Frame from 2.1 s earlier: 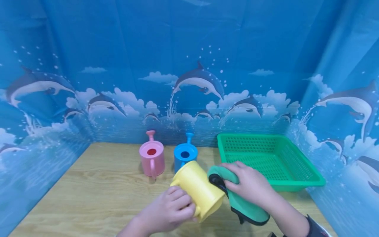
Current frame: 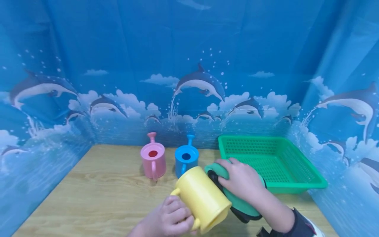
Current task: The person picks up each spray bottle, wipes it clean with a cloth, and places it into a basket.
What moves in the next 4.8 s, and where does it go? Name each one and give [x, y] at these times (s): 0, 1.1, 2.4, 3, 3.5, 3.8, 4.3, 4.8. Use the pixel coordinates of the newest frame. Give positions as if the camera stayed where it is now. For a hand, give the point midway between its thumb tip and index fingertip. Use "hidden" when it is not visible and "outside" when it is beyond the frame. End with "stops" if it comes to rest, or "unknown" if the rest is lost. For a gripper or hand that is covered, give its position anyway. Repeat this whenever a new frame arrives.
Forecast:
yellow watering can: [203, 198] [205, 198] [198, 188] [197, 178] [200, 177] [201, 180] [206, 182] [217, 172]
green cloth with black trim: [237, 194] [240, 196] [269, 176] [274, 193] [274, 200] [273, 201] [279, 200] hidden
left hand: [194, 229] [197, 226] [188, 207] [181, 186] [182, 179] [184, 177] [185, 172] [197, 165]
right hand: [216, 170] [219, 172] [262, 149] [269, 164] [268, 171] [267, 172] [274, 172] unknown

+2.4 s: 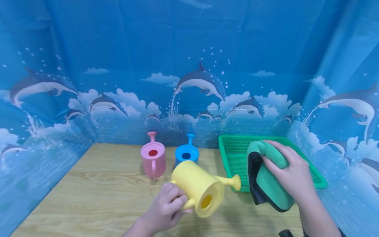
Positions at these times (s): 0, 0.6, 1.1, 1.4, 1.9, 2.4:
yellow watering can: [198, 188] [197, 177] [200, 177] [201, 179] [206, 182] [217, 172]
green cloth with black trim: [269, 176] [275, 193] [274, 200] [274, 201] [280, 200] hidden
left hand: [188, 206] [181, 186] [182, 178] [184, 177] [185, 171] [197, 164]
right hand: [263, 149] [270, 163] [268, 171] [267, 172] [274, 172] unknown

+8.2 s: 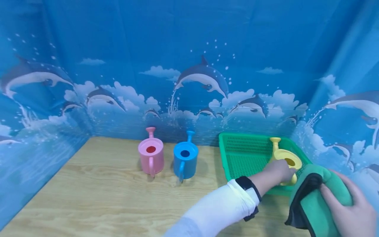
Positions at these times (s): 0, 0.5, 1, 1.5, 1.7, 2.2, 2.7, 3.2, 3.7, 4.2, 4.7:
green cloth with black trim: [319, 201] [312, 199] [307, 200] [297, 200] [296, 200] [293, 201] stops
right hand: [329, 177] [321, 177] [313, 173] [300, 171] [298, 171] [295, 172] [294, 172] [294, 172] [294, 172] [291, 172] [290, 172]

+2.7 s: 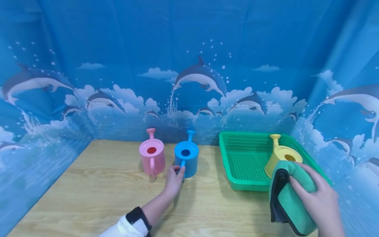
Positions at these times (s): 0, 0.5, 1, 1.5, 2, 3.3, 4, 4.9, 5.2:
blue watering can: [187, 159] [186, 159] [186, 160] [185, 161] [187, 163] [186, 167] [197, 180] [202, 187] [204, 187]
green cloth with black trim: [293, 197] [294, 198] [294, 198] [292, 198] [292, 198] [286, 197] [282, 198] [258, 194] [241, 195]
left hand: [180, 167] [183, 167] [182, 165] [178, 162] [176, 161] [166, 165] [170, 176] [176, 180] [178, 181]
right hand: [294, 168] [294, 168] [293, 168] [291, 168] [289, 169] [283, 171] [279, 172] [252, 172] [235, 176]

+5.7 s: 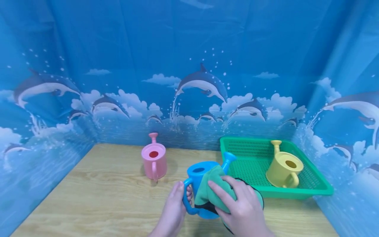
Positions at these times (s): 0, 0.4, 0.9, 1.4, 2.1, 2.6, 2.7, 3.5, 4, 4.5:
blue watering can: [204, 184] [203, 183] [202, 181] [202, 179] [204, 181] [202, 184] [201, 182] [201, 183] [197, 179] [197, 182]
green cloth with black trim: [223, 194] [217, 196] [220, 211] [216, 198] [222, 210] [222, 195] [221, 198] [222, 197] [219, 206] [221, 196]
left hand: [185, 185] [185, 184] [182, 180] [185, 184] [183, 181] [181, 180] [179, 179] [177, 181] [172, 177] [172, 178]
right hand: [211, 192] [201, 198] [198, 215] [200, 198] [205, 210] [212, 187] [210, 190] [218, 180] [216, 197] [218, 179]

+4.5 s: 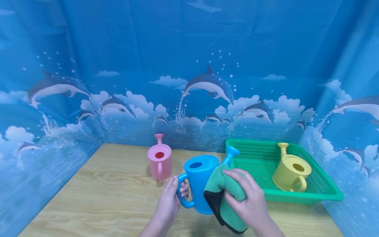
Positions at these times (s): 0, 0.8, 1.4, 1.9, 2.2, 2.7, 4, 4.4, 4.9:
green cloth with black trim: [227, 197] [230, 208] [229, 201] [229, 207] [234, 207] [237, 200] [237, 201] [240, 190] [238, 208]
right hand: [224, 181] [228, 196] [227, 187] [228, 197] [230, 193] [235, 180] [235, 182] [240, 172] [234, 189]

